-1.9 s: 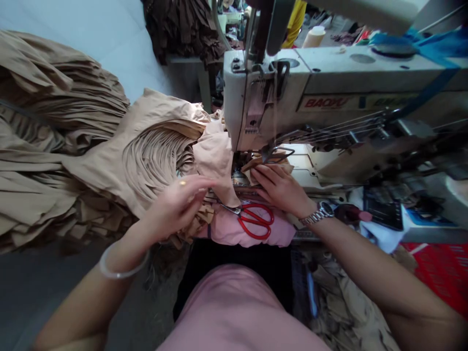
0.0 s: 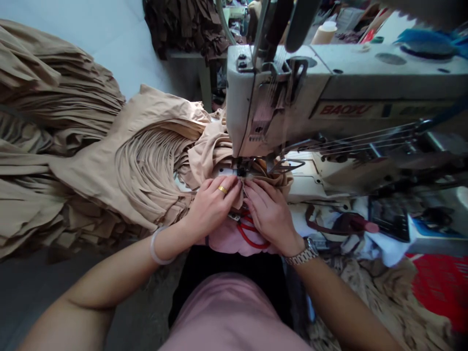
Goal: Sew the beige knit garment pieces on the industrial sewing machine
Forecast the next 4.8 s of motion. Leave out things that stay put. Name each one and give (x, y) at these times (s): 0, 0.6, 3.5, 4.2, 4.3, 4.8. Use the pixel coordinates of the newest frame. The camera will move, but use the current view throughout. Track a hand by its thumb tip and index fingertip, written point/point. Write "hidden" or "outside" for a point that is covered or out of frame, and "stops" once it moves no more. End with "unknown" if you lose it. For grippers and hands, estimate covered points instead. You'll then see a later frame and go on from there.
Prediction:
beige knit garment piece: (115, 137) (115, 137) (205, 155) (213, 160) stops
left hand: (233, 196)/(241, 184) (231, 193)/(240, 179) (168, 146)/(169, 158) (224, 197)/(238, 181) (227, 199)/(239, 185) (234, 197)/(241, 184)
right hand: (247, 202)/(241, 185) (247, 196)/(241, 180) (307, 206)/(318, 221) (262, 200)/(251, 188) (260, 199)/(249, 186) (247, 204)/(242, 186)

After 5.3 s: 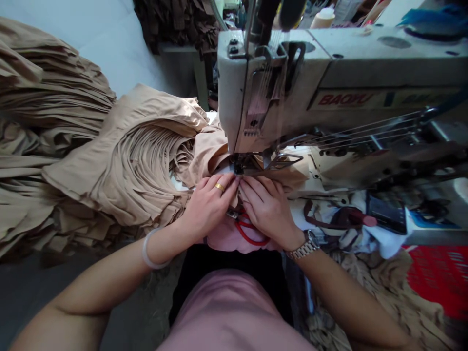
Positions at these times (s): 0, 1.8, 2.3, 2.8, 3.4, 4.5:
beige knit garment piece: (209, 156) (213, 143) hidden hidden hidden hidden
beige knit garment piece: (110, 137) (174, 113) (181, 146) (199, 149) (210, 158) (211, 158)
left hand: (229, 193)/(239, 180) (180, 102)/(179, 106) (172, 144)/(173, 144) (173, 143)/(166, 152) (224, 199)/(234, 186) (230, 194)/(240, 183)

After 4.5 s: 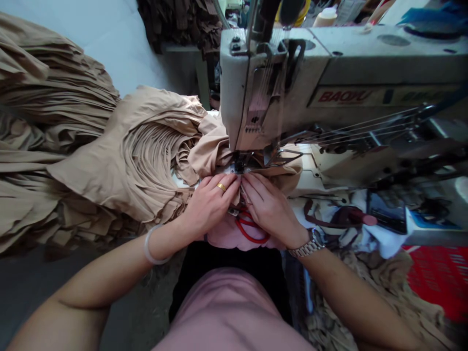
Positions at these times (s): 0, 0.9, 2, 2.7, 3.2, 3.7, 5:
beige knit garment piece: (212, 156) (211, 154) (213, 142) hidden hidden hidden hidden
beige knit garment piece: (113, 138) (113, 138) (129, 118) (193, 142) (215, 135) (201, 135) (216, 162)
left hand: (231, 192)/(240, 180) (230, 192)/(237, 184) (180, 110)/(175, 112) (183, 150)/(181, 152) (215, 149)/(220, 147) (189, 137)/(193, 135) (225, 190)/(233, 182)

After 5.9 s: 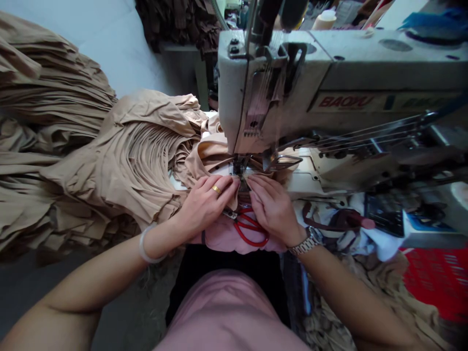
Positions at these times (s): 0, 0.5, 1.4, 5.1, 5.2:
beige knit garment piece: (104, 141) (104, 141) (104, 141) (213, 150) (207, 144)
left hand: (227, 196)/(238, 182) (230, 194)/(238, 182) (227, 189)/(237, 176) (149, 136)/(139, 143) unknown
right hand: (252, 198)/(244, 181) (247, 201)/(239, 184) (242, 190)/(236, 175) (361, 191)/(352, 189) (357, 194)/(347, 192)

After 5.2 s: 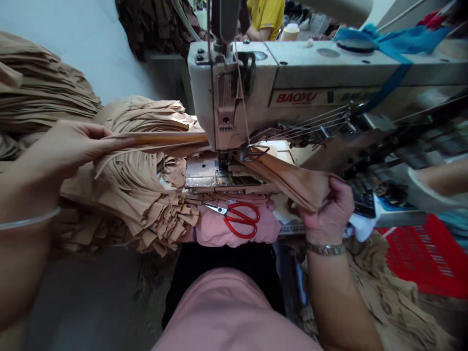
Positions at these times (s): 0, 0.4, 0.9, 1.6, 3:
beige knit garment piece: (190, 142) (199, 151) stops
right hand: (326, 179)/(318, 179) (248, 185)/(237, 176) (243, 190)/(234, 177) (230, 193)/(223, 178) (230, 187)/(222, 181)

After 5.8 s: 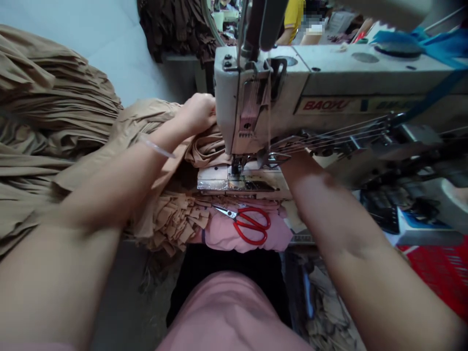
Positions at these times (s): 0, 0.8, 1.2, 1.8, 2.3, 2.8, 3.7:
beige knit garment piece: (160, 136) (211, 150) (209, 137) (210, 139) (207, 144) (207, 149) (216, 160)

